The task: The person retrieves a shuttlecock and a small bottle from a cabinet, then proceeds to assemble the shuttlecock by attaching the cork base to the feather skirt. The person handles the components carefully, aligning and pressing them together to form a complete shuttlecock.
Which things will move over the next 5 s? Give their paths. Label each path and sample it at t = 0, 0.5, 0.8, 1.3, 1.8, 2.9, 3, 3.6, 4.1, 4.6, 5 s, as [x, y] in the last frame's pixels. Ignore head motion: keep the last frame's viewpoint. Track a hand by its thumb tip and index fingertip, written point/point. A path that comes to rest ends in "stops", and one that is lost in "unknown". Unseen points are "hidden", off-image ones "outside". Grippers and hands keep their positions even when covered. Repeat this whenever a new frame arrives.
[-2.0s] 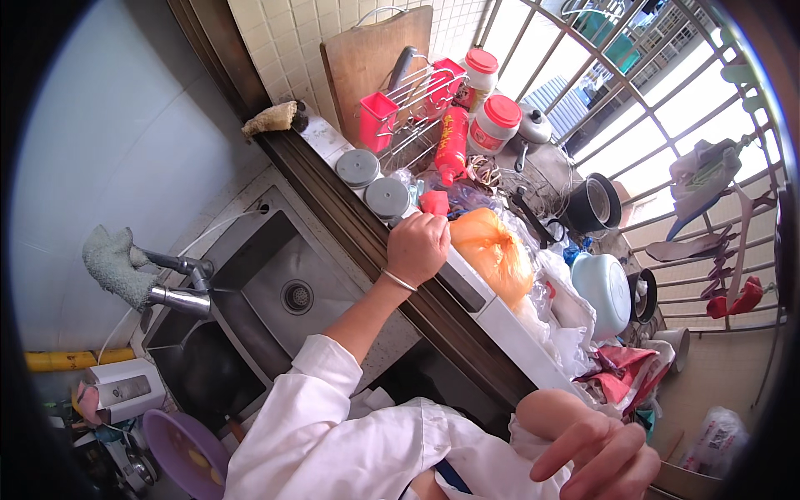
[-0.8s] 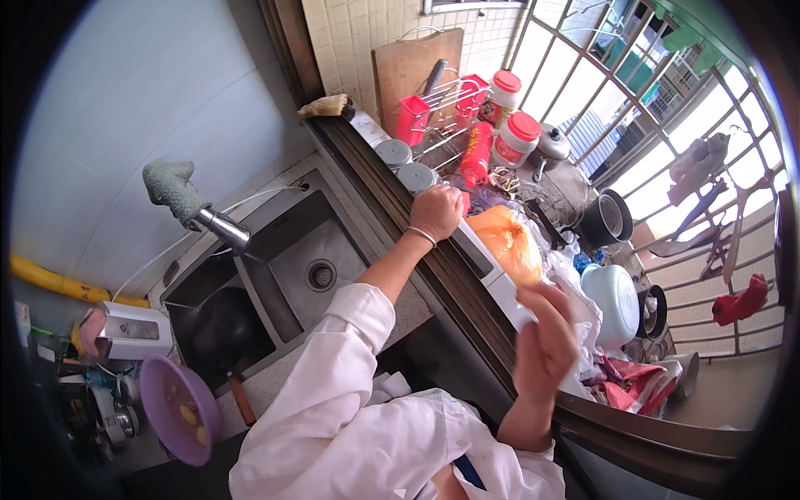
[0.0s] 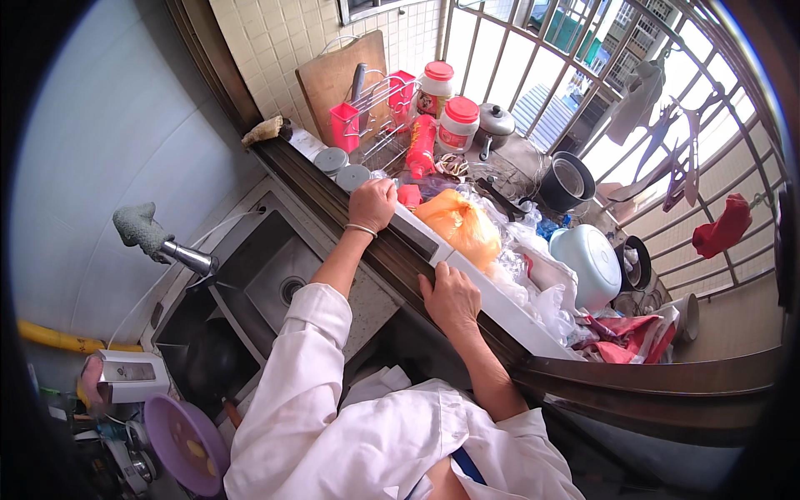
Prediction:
left hand: [393, 185]/[390, 189] [387, 182]/[386, 182] [388, 182]/[388, 184] [389, 185]/[387, 190] [388, 185]/[387, 186] [395, 185]/[393, 186] [396, 185]/[393, 185] [407, 280]/[409, 269] [395, 357]/[396, 347] [381, 388]/[378, 380] [342, 424]/[340, 421]

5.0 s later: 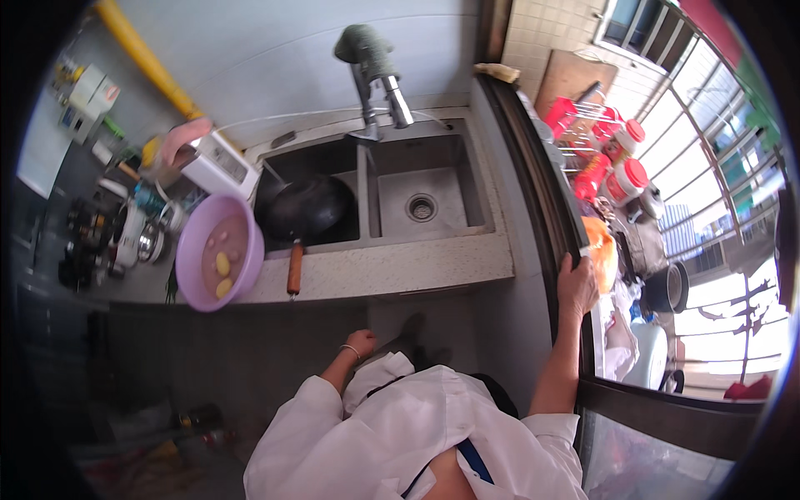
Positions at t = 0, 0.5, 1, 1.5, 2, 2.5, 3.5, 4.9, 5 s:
left hand: [376, 340]/[374, 338] [357, 361]/[356, 360] [347, 355]/[352, 355] [337, 366]/[343, 365] [367, 408]/[373, 408] [350, 433]/[354, 431] [279, 395]/[282, 394] [223, 401]/[226, 402] [220, 401]/[223, 402]
right hand: [570, 255]/[580, 268] [572, 254]/[585, 262] [579, 250]/[593, 257] [420, 213]/[419, 206] [350, 287]/[351, 280] [351, 296]/[351, 278] [361, 295]/[359, 279] [228, 325]/[231, 324] [215, 321]/[218, 320]

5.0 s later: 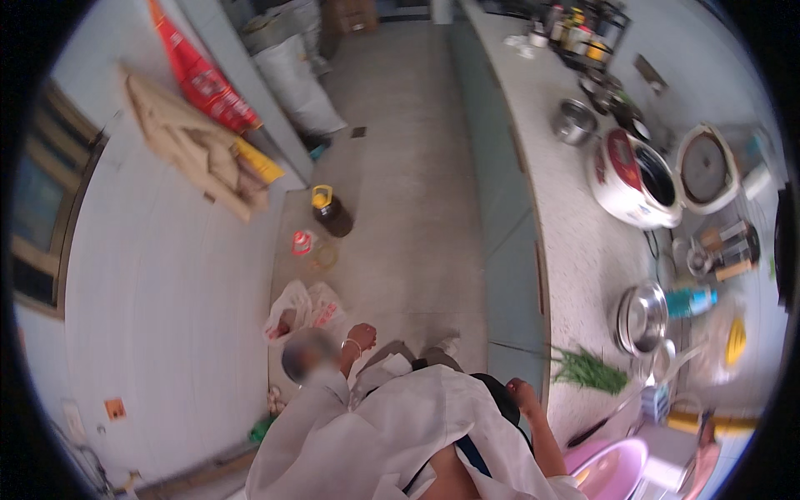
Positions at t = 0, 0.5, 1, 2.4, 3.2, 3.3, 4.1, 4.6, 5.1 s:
left hand: [373, 336]/[372, 338] [357, 353]/[355, 354] [349, 271]/[347, 273] [344, 150]/[343, 153] [350, 109]/[348, 110] [350, 107]/[349, 108] [351, 61]/[351, 60] [359, 52]/[358, 52] [362, 41]/[361, 42]
right hand: [506, 389]/[506, 390] [491, 327]/[494, 330] [471, 255]/[475, 260] [445, 116]/[448, 121] [443, 78]/[443, 77] [438, 72]/[438, 72] [429, 72]/[432, 74] [438, 40]/[439, 41] [435, 30]/[435, 31]

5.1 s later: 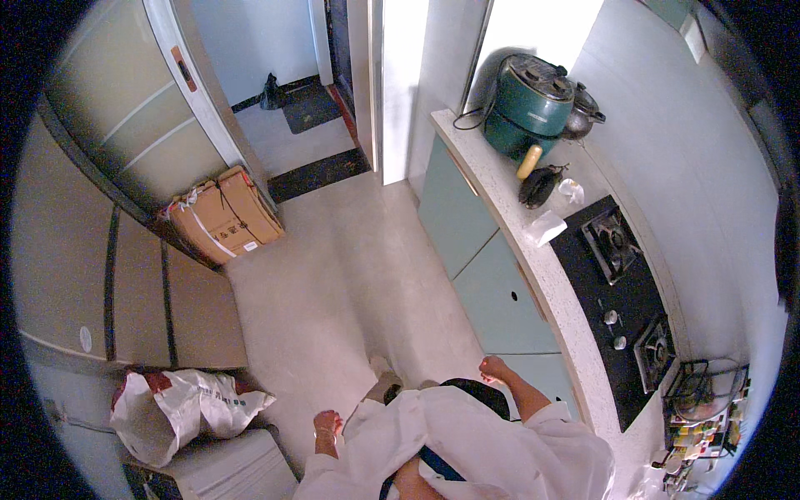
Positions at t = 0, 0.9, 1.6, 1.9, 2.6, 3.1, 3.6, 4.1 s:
left hand: [339, 421]/[336, 423] [333, 329]/[334, 334] [297, 250]/[298, 252] [287, 226]/[289, 227] [279, 192]/[279, 196] [260, 143]/[260, 147] [264, 124]/[265, 129] [261, 126]/[262, 129]
right hand: [480, 369]/[482, 372] [449, 253]/[449, 255] [408, 203]/[411, 204] [401, 188]/[404, 190] [367, 133]/[369, 136] [346, 118]/[349, 121] [331, 79]/[332, 80] [296, 76]/[297, 75]

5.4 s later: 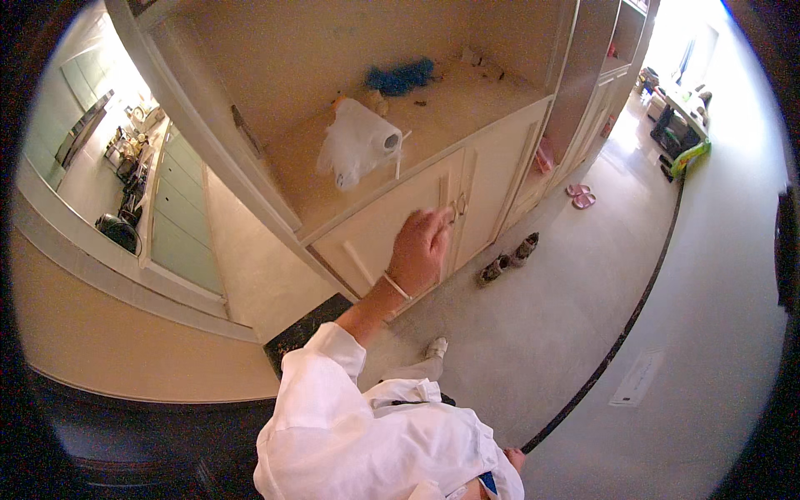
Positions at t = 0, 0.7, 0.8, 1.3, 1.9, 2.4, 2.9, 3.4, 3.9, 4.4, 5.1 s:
roll of white plastic bags with orange cap: [365, 129] [361, 112] [362, 113] [349, 120] [381, 114] [502, 198] [543, 212] [546, 222] [527, 221] [534, 226] [535, 235]
left hand: [443, 232]/[445, 215] [403, 138]/[393, 123] [404, 140]/[390, 122] [371, 139]/[355, 123] [360, 137]/[350, 125] [468, 216]/[466, 197] [521, 244]/[509, 221] [541, 232]/[523, 212] [540, 239]/[512, 213] [537, 247]/[510, 211] [534, 220]/[514, 209]
right hand: [508, 451]/[505, 452] [532, 383]/[529, 385] [540, 374]/[538, 376] [571, 359]/[569, 358] [561, 326]/[562, 331] [546, 186]/[526, 182] [554, 191]/[536, 190] [555, 205]/[532, 206] [538, 214]/[523, 213] [528, 217]/[518, 212] [544, 222]/[520, 219]

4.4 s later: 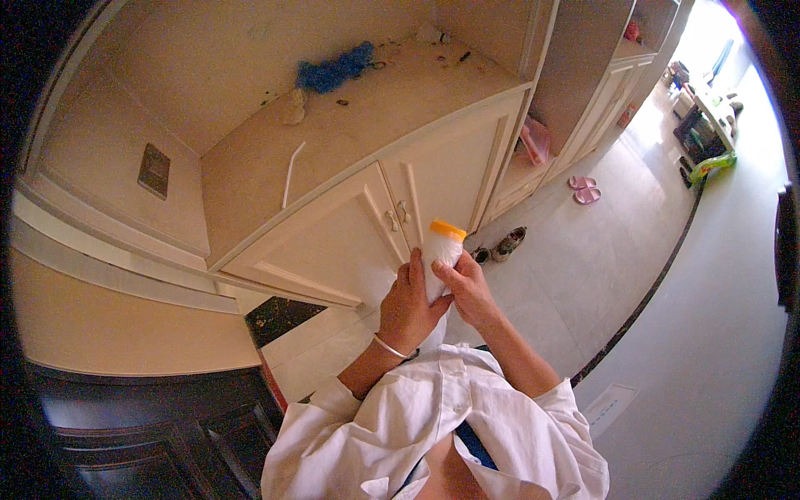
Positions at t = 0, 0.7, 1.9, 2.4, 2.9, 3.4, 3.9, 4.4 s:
roll of white plastic bags with orange cap: [441, 275] [432, 292] [410, 292] [410, 291] [403, 290] [400, 292] [407, 300] [416, 299]
left hand: [449, 296]/[416, 250] [438, 271]/[424, 247] [400, 255]/[407, 253] [389, 252]/[411, 250] [373, 250]/[409, 245] [370, 253]/[403, 242] [379, 265]/[411, 254] [398, 266]/[417, 261]
right hand: [439, 261]/[434, 248] [454, 274]/[431, 260] [435, 287]/[433, 279] [456, 269]/[451, 267] [471, 265]/[468, 254] [480, 280]/[476, 275] [497, 281]/[490, 275] [494, 288]/[494, 281]

